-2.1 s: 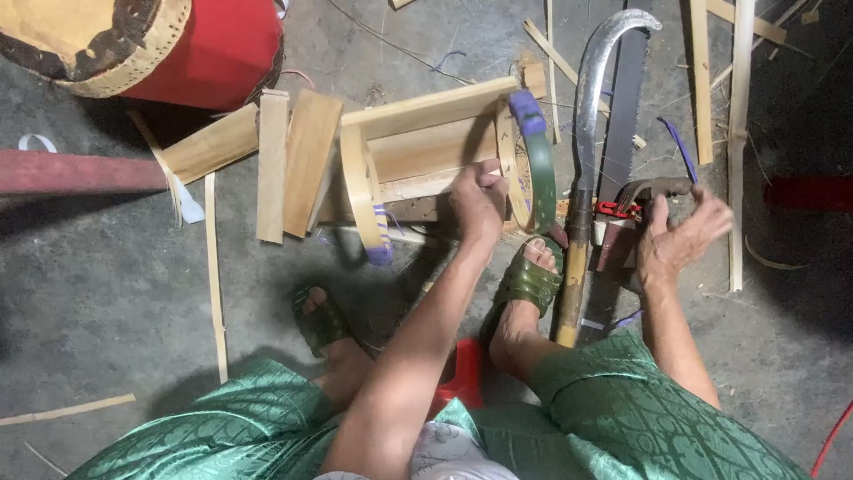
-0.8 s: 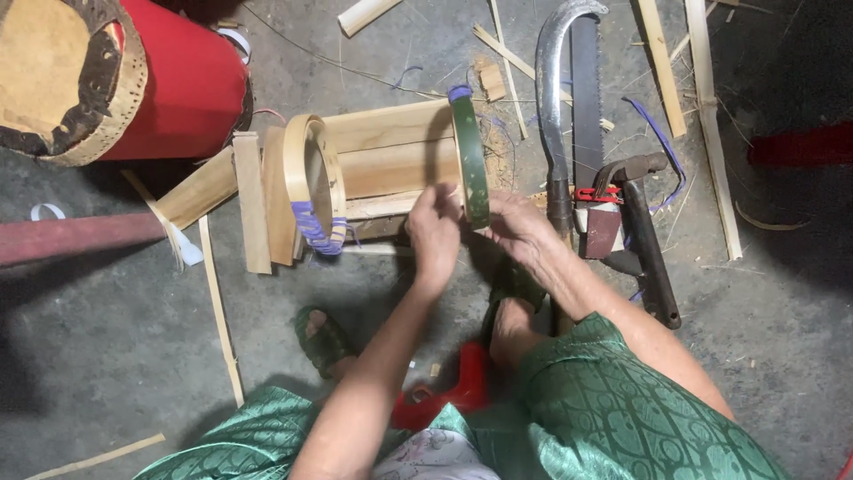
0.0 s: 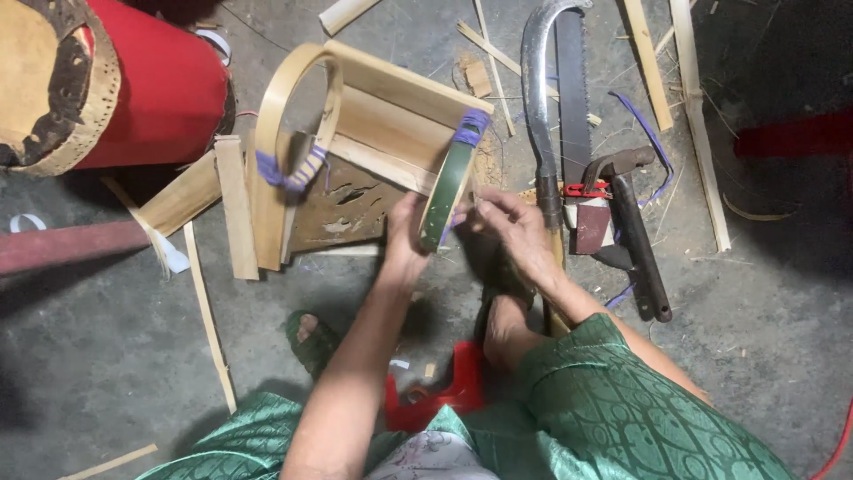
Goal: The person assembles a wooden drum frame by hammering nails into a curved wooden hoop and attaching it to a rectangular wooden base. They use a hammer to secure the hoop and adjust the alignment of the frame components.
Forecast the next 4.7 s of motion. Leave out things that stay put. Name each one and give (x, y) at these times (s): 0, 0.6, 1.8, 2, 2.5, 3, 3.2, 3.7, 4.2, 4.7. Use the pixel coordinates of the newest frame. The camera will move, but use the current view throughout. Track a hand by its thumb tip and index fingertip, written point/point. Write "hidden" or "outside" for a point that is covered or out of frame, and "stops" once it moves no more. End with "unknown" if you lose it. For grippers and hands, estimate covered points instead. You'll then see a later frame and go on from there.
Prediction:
wooden drum frame with hoops: (376, 140) (378, 106) (404, 97) (404, 102) (405, 111) stops
left hand: (439, 193)/(441, 187) (421, 186)/(419, 186) (425, 167)/(426, 170) (408, 179)/(410, 179) (416, 206)/(407, 185) (423, 207)/(409, 203) (426, 208)/(411, 198) (412, 219)/(398, 192) (420, 210)/(409, 200) (422, 217)/(413, 202)
right hand: (483, 204)/(482, 189) (490, 205)/(489, 186) (447, 180)/(434, 166) (443, 196)/(435, 180) (442, 198)/(426, 178) (440, 185)/(424, 181) (441, 186)/(423, 182) (441, 194)/(426, 170) (461, 209)/(455, 188) (618, 242)/(637, 225)

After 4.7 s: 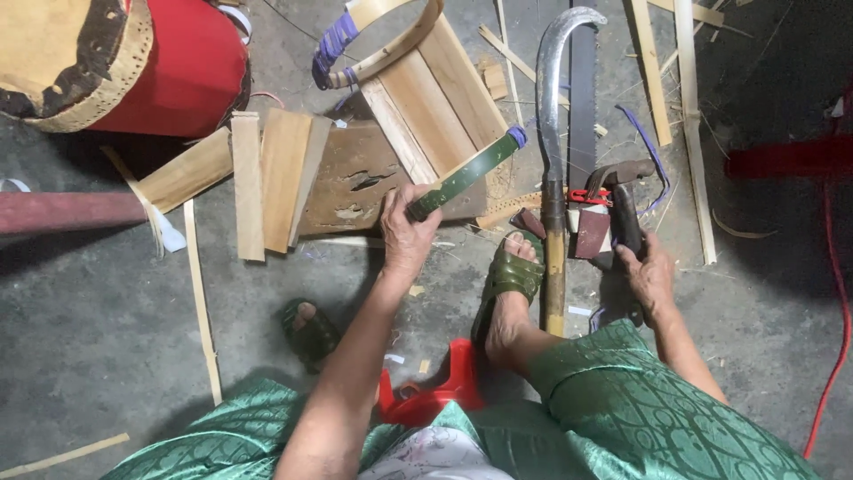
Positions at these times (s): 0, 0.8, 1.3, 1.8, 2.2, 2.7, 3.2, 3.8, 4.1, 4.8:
claw hammer: (626, 220) (677, 190) (577, 203) (510, 220) (474, 250) (474, 217) (445, 221) (598, 255) (615, 296) hidden
left hand: (434, 209)/(427, 194) (440, 206)/(431, 195) (442, 209)/(431, 192) (446, 211)/(429, 193) (449, 211)/(431, 193) (446, 207)/(428, 193) (442, 207)/(427, 194) (438, 198)/(428, 198) (444, 195)/(431, 179) (441, 201)/(431, 185)
right hand: (615, 248)/(633, 234) (642, 170)/(653, 183) (510, 192)/(525, 213) (458, 202)/(480, 224) (451, 247)/(476, 222) (450, 216)/(473, 196) (440, 223)/(453, 199) (573, 239)/(595, 214) (600, 256)/(627, 230) unknown

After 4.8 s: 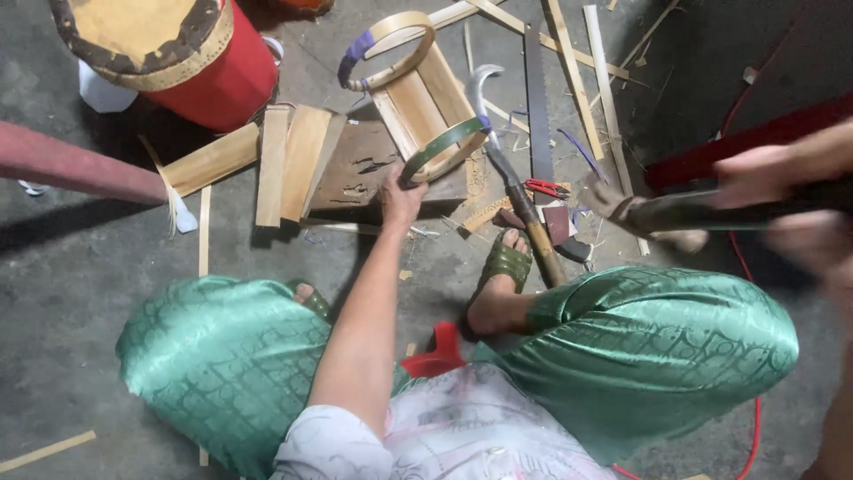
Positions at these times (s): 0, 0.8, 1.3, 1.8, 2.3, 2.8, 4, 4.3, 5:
claw hammer: hidden (510, 183) (513, 155) stops
left hand: (428, 187)/(420, 175) (422, 186)/(418, 182) (419, 188)/(415, 181) (399, 169)/(389, 146) (407, 179)/(409, 163) (400, 185)/(407, 174) (417, 193)/(405, 183) stops

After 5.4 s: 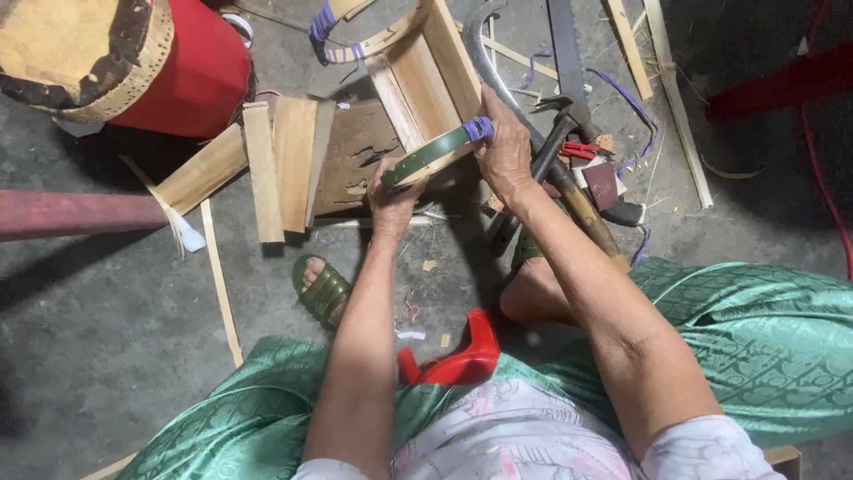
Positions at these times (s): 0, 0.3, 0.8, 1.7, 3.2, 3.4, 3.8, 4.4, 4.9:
claw hammer: (549, 147) (549, 147) (549, 147) (549, 147) (549, 147) (549, 147) (549, 147) (549, 147) (535, 168)
right hand: (484, 129)/(480, 86) (488, 150)/(512, 106) (441, 175)/(443, 166) (440, 160)/(451, 167) (449, 160)/(444, 166) (447, 162)/(442, 170) (452, 162)/(445, 170) (447, 166)/(448, 175) (539, 163)/(576, 149)

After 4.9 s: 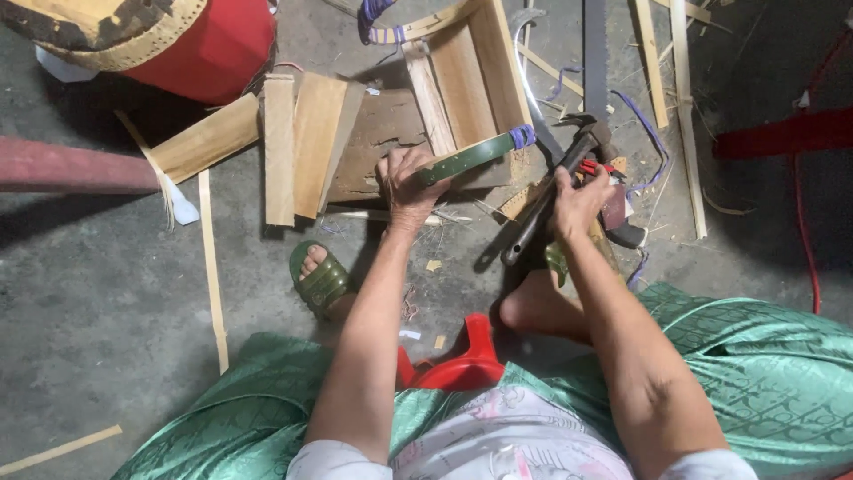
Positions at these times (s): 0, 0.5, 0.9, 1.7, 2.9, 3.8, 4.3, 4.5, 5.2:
claw hammer: (560, 180) (588, 224) (509, 237) (492, 232) (484, 232) (518, 242) (504, 218) stops
left hand: (459, 176)/(438, 169) (457, 172)/(437, 167) (454, 172)/(436, 165) (449, 175)/(438, 166) (448, 175)/(437, 163) (444, 172)/(432, 169) (442, 178)/(426, 169) (443, 177)/(428, 171) (449, 174)/(430, 169)
right hand: (555, 174)/(592, 165) (577, 199)/(584, 204) (501, 227)/(495, 238) (479, 216)/(478, 233) (471, 217)/(473, 239) (491, 206)/(486, 206) (477, 196)/(474, 191) (471, 200)/(472, 204) (469, 198)/(476, 208)

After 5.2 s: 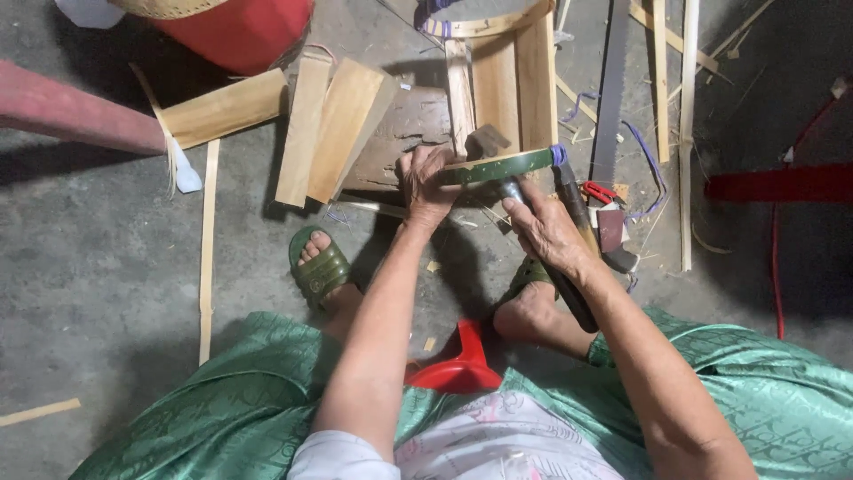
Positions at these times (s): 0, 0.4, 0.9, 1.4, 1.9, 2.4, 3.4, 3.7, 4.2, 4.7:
wooden drum frame with hoops: (497, 83) (497, 83) (500, 85) (499, 86) (496, 91) (499, 87) (520, 96) (549, 102) stops
claw hammer: (528, 220) (533, 220) (534, 221) (533, 221) (530, 223) (534, 220) (608, 259) (596, 260) (641, 262) (623, 208)
left hand: (475, 176)/(458, 169) (471, 176)/(457, 171) (471, 177)/(463, 166) (468, 175)/(456, 169) (470, 177)/(455, 168) (474, 177)/(452, 174) (472, 175)/(457, 165) (476, 171)/(470, 150) (469, 143)/(459, 137) (473, 135)/(464, 137)
right hand: (502, 200)/(506, 211) (515, 198)/(513, 198) (518, 200)/(512, 201) (511, 196)/(509, 205) (508, 196)/(508, 197) (517, 198)/(513, 201) (580, 227)/(584, 252) (565, 251)/(574, 259) (650, 281)/(642, 261) (611, 218)/(626, 213)

